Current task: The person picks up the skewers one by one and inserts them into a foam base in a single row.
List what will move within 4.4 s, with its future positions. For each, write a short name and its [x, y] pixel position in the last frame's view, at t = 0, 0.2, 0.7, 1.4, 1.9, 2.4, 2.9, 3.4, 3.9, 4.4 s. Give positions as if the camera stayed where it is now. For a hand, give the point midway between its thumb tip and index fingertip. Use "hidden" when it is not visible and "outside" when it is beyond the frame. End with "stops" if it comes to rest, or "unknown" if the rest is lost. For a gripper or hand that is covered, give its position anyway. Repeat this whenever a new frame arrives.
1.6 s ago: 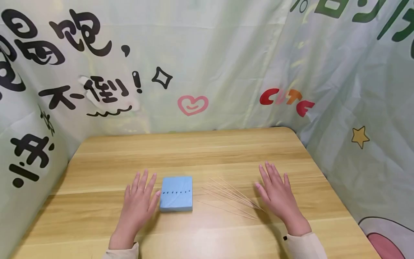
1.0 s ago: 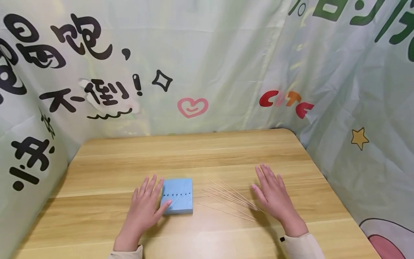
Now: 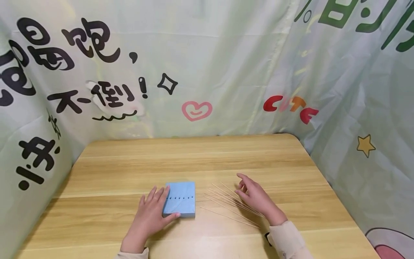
thin bamboo skewer: [242, 199] [242, 199] [242, 199] [239, 194] [243, 186] [249, 169] [243, 165] [218, 160] [185, 161] [169, 168]
right hand: [240, 184] [239, 185] [239, 186] [241, 190] [247, 186] [253, 170] [245, 165] [220, 162] [188, 165] [172, 170]

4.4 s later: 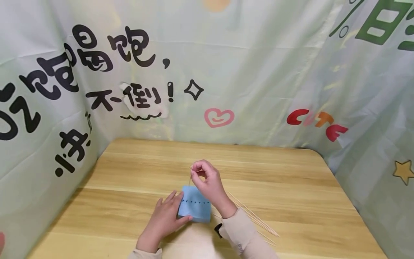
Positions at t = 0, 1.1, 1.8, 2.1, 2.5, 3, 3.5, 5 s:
thin bamboo skewer: [191, 170] [185, 184] stops
right hand: [195, 173] [187, 186] [191, 183] [203, 181] [220, 180] [241, 180] [254, 187] [257, 211]

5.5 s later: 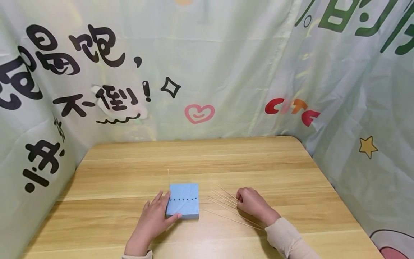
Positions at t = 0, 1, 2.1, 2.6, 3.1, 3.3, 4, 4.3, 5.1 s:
thin bamboo skewer: [241, 200] [246, 166] [200, 172] [179, 180] [172, 181] [172, 181] [172, 187] stops
right hand: [243, 202] [251, 171] [205, 173] [182, 182] [176, 183] [175, 184] [175, 193] [183, 190] [231, 186]

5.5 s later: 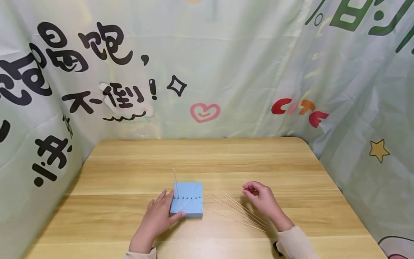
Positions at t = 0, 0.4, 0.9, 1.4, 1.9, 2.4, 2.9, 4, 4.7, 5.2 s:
thin bamboo skewer: [244, 207] [244, 207] [244, 207] [242, 205] [248, 180] [245, 175] [223, 174] [184, 180] [182, 185] [183, 184]
right hand: [247, 192] [245, 202] [246, 206] [246, 208] [255, 187] [250, 175] [226, 174] [187, 182] [184, 191] [186, 190]

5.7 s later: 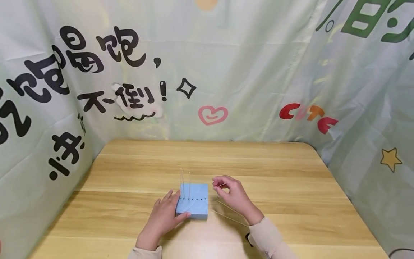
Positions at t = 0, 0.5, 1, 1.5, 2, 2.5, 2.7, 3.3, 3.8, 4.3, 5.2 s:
thin bamboo skewer: [249, 214] [249, 214] [249, 214] [249, 214] [249, 214] [248, 212] [246, 208] [250, 186] [245, 177] [223, 177] [198, 182]
right hand: [216, 186] [242, 190] [252, 199] [248, 207] [248, 210] [249, 211] [250, 211] [255, 192] [248, 184] [227, 179] [202, 182]

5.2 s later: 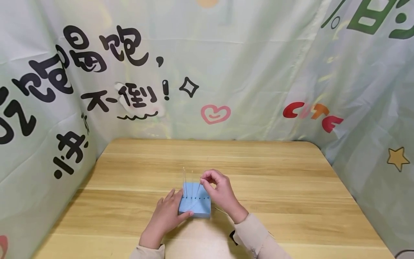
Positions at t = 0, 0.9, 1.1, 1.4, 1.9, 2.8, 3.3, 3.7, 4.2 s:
thin bamboo skewer: [249, 216] [249, 216] [249, 216] [249, 216] [249, 216] [249, 216] [249, 216] [251, 215] [255, 198]
right hand: [205, 182] [199, 192] [200, 191] [210, 188] [228, 188] [251, 207] [252, 214] [253, 214] [256, 198]

